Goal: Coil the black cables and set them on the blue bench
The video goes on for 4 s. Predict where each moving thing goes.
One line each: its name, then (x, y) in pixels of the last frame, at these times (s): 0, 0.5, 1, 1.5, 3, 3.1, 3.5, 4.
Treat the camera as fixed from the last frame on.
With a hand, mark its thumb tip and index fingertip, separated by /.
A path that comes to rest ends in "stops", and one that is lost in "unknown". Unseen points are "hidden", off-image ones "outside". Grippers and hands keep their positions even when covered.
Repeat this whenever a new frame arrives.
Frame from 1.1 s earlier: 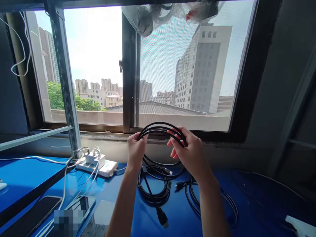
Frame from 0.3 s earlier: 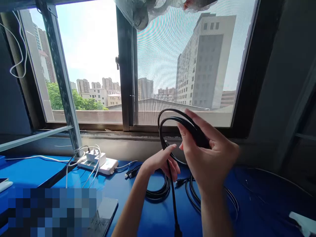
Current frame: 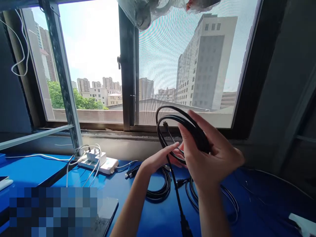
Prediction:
black cable: (180, 136) (166, 126) (164, 142) (167, 140) (151, 144) (149, 144) (147, 159) (151, 162)
left hand: (178, 142)/(183, 156) (150, 120)/(154, 130) (161, 126)/(158, 135) (159, 121)/(148, 144) (143, 121)/(136, 142) (143, 121)/(135, 141) (164, 137)/(150, 150) (161, 138)/(148, 150)
right hand: (180, 125)/(184, 114) (181, 120)/(191, 114) (171, 127)/(174, 117) (177, 124)/(177, 125) (158, 139)/(161, 130) (161, 151)/(165, 128) (163, 146)/(162, 133) (161, 145)/(161, 140)

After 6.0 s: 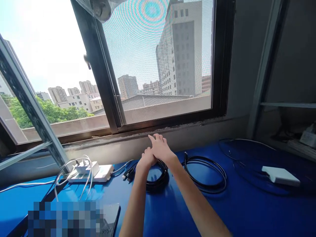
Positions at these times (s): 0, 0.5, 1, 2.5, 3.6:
black cable: (205, 173) (205, 174) (182, 160) (149, 130) (169, 151)
right hand: (152, 147)/(148, 136) (148, 129)/(140, 124) (166, 117)/(157, 113) (208, 93)/(201, 101) (209, 97)/(212, 138)

